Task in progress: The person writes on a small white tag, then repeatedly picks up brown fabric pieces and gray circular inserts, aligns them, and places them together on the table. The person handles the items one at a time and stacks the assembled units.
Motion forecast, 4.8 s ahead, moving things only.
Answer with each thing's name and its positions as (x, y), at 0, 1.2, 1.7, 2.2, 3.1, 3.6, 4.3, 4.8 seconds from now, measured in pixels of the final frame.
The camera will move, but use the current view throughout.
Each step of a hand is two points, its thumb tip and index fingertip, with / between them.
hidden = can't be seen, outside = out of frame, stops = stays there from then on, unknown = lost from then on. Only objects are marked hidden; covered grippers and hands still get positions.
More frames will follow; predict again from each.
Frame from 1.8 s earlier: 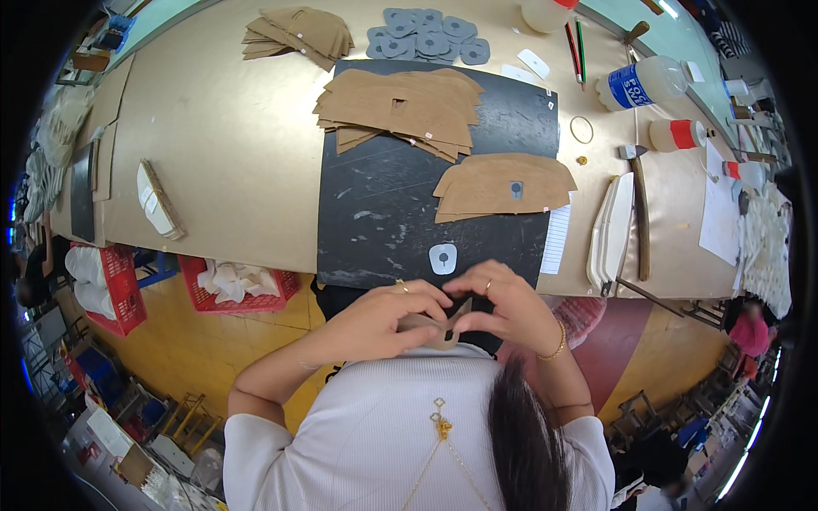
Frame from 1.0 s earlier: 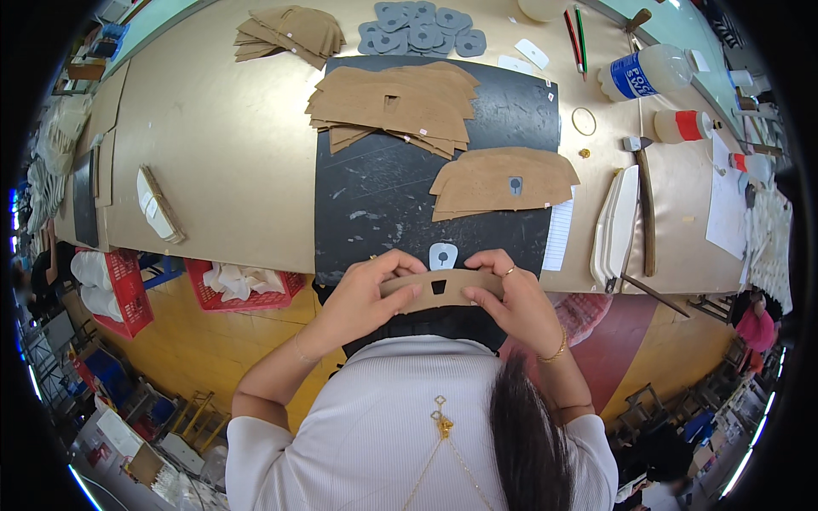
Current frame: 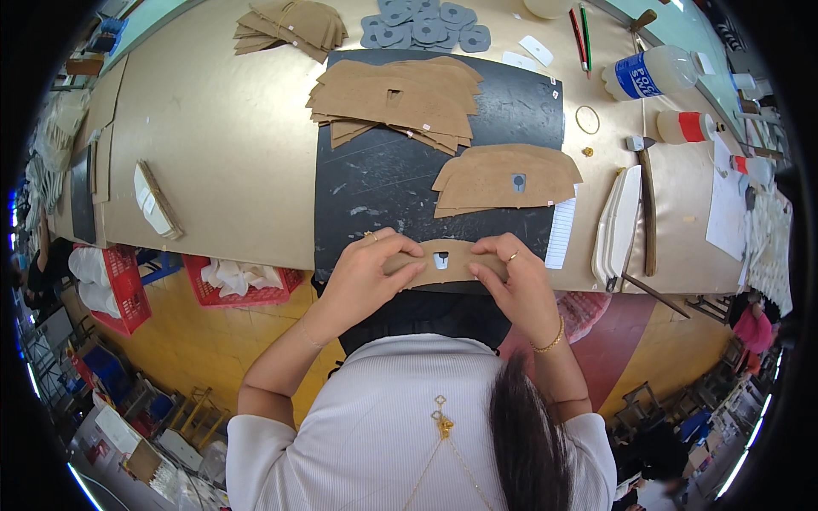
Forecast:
brown fabric piece with cutout: (441, 261) (444, 259) (443, 258) (443, 257) (438, 257) (513, 184) stops
brown fabric piece with cutout: (395, 96) (395, 96) (395, 96) (395, 96) (395, 96) (396, 100) (541, 252) (473, 307)
gray rounded insert: (441, 259) (441, 259) (441, 259) (441, 259) (444, 254) (516, 184) stops
gray rounded insert: (474, 37) (474, 37) (474, 37) (474, 37) (474, 37) (474, 37) (477, 47) (445, 246)
left hand: (419, 267)/(415, 252) (424, 261)/(416, 250) (423, 260)/(415, 250) (419, 260)/(414, 250) (369, 114)/(379, 95) (367, 100)/(357, 86) (507, 294)/(501, 277) (453, 313)/(460, 304)

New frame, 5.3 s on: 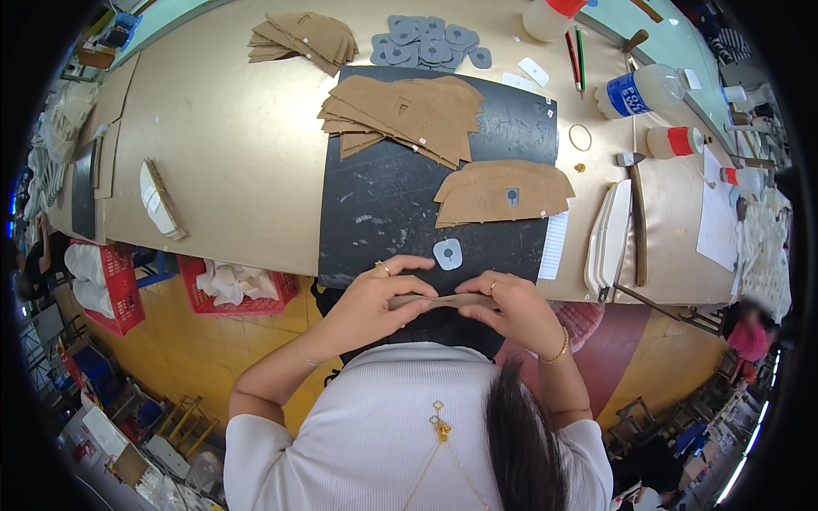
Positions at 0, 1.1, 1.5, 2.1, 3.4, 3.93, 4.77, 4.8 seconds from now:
brown fabric piece with cutout: (447, 301) (449, 259) (449, 260) (449, 258) (445, 257) (475, 236) (509, 203) (509, 203)
gray rounded insert: (447, 253) (447, 253) (447, 253) (447, 253) (447, 253) (478, 230) (511, 203) (511, 203)
left hand: (425, 307)/(432, 297) (424, 260)/(418, 248) (422, 261)/(416, 249) (423, 261)/(417, 248) (429, 282)/(447, 267) (389, 200)/(421, 184) (377, 114)/(368, 97) (378, 114)/(370, 99)
right hand: (463, 309)/(462, 291) (475, 264)/(484, 254) (474, 263)/(482, 254) (473, 262)/(482, 252) (476, 269)/(449, 247) (503, 237)/(492, 204) (477, 68)/(487, 57) (478, 68)/(487, 57)

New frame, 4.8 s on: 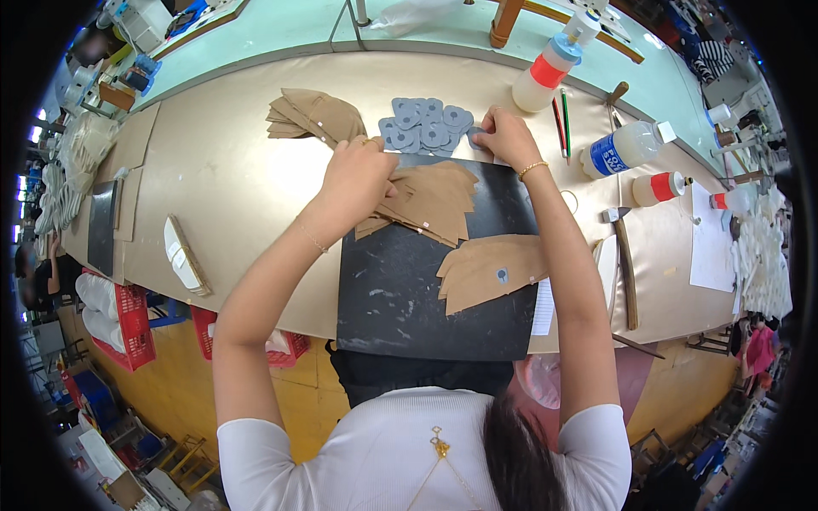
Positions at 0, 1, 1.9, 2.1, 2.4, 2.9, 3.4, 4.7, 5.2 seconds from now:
brown fabric piece with cutout: (409, 198) (455, 387) (451, 368) (451, 357) (453, 352) (452, 345) (451, 332) stops
gray rounded insert: (477, 138) (453, 327) stops
left hand: (388, 188)/(380, 175) (447, 401)/(447, 388) (427, 372)/(418, 367) (428, 360)/(424, 350) (431, 355)/(430, 331) (428, 344)/(428, 325) (433, 337)/(429, 328) stops
right hand: (475, 138)/(484, 126) (457, 322)/(455, 309) (470, 370)/(473, 365) (471, 360)/(472, 351) (476, 349)/(477, 333) (478, 345)/(481, 333) (473, 337)/(480, 328) (471, 336)/(478, 329) (471, 336)/(466, 328)

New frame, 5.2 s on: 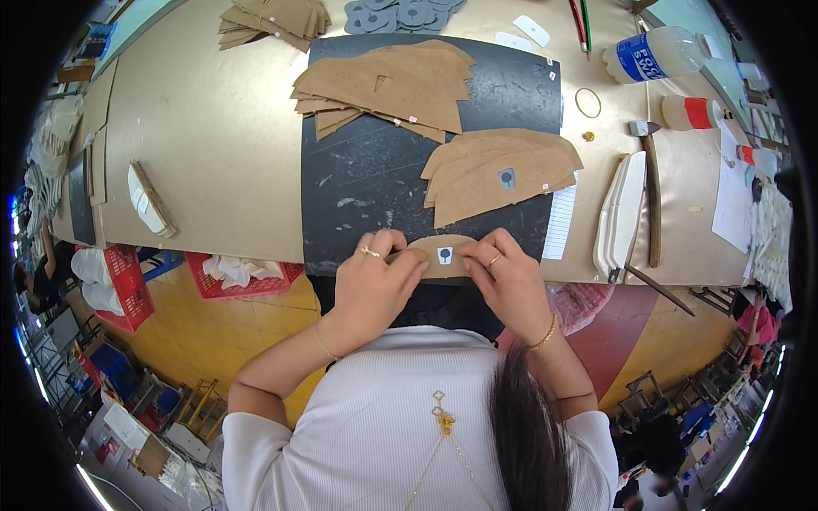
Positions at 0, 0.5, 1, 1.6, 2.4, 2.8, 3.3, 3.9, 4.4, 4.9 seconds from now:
brown fabric piece with cutout: (445, 255) (443, 255) (443, 254) (435, 253) (497, 173) stops
brown fabric piece with cutout: (382, 84) (382, 84) (382, 84) (382, 84) (388, 88) (385, 88) (393, 82) (398, 83) (398, 114) (385, 131)
gray rounded insert: (445, 254) (445, 254) (445, 254) (440, 252) (500, 174) stops
left hand: (420, 268)/(421, 254) (420, 290)/(438, 270) (425, 294)/(442, 268) (393, 242)/(422, 226) (373, 85)/(364, 73) (377, 82)/(358, 72) (376, 104)/(363, 95) (395, 110)/(396, 98) (411, 143)/(396, 136) (379, 131)/(366, 121)
right hand: (468, 263)/(463, 253) (472, 270)/(451, 246) (474, 268)/(456, 245) (473, 262)/(447, 247) (453, 16)/(450, 4) (439, 2)/outside (453, 4)/outside (455, 16)/(453, 4) (456, 29)/(454, 14) (453, 26)/(459, 25)

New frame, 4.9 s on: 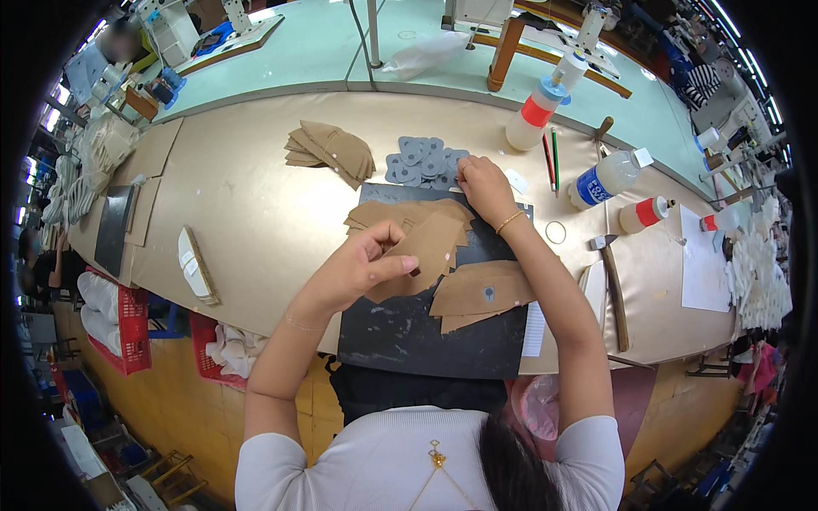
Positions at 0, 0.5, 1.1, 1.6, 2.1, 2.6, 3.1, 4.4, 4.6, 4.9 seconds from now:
brown fabric piece with cutout: (415, 261) (359, 303) (444, 398) (450, 391) (446, 370) (444, 357) (443, 359) (443, 356) (442, 356) (438, 352)
gray rounded insert: (458, 166) (457, 244) (443, 349) stops
left hand: (414, 260)/(405, 253) (355, 310)/(361, 290) (434, 396)/(444, 391) (428, 389)/(429, 388) (423, 368)/(422, 359) (423, 360)/(422, 354) (423, 362)/(422, 354) (426, 377)/(443, 362) (429, 377)/(445, 359) (407, 342)/(426, 332)
right hand: (459, 178)/(464, 177) (461, 246)/(458, 233) (453, 384)/(449, 362) (467, 393)/(471, 390) (470, 369)/(473, 362) (468, 358)/(469, 349) (467, 358)/(467, 348) (467, 365)/(448, 344) (465, 366)/(444, 344) (467, 351)/(447, 328)

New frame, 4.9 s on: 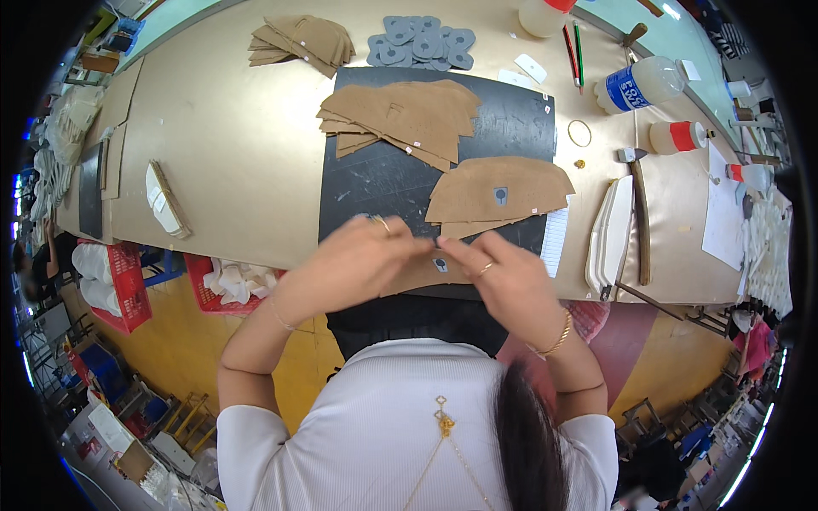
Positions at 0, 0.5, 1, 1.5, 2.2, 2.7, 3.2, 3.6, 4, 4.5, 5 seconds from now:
brown fabric piece with cutout: (437, 268) (469, 233) (500, 196) stops
brown fabric piece with cutout: (395, 111) (395, 111) (393, 115) (397, 106) (448, 346) (452, 346) (449, 308) (449, 302) (449, 299) (449, 275) (448, 265)
gray rounded insert: (440, 263) (472, 230) (502, 198) stops
gray rounded insert: hidden hidden (455, 57) (425, 77) (425, 206) (443, 261) stops
left hand: (398, 258)/(421, 245) (372, 112)/(372, 96) (372, 113)/(368, 105) (374, 127)/(375, 119) (437, 358)/(454, 339) (445, 356)/(454, 340) (428, 318)/(429, 311) (428, 313)/(427, 307) (432, 311)/(430, 304) (423, 279)/(420, 264) (429, 276)/(421, 261)
right hand: (471, 269)/(447, 240) (498, 100)/(487, 73) (464, 65)/(461, 53) (416, 70)/(425, 74) (434, 204)/(436, 193) (465, 324)/(453, 298) (477, 306)/(477, 299) (476, 302)/(477, 297) (476, 301)/(477, 296) (483, 277)/(487, 271) (476, 271)/(482, 260)

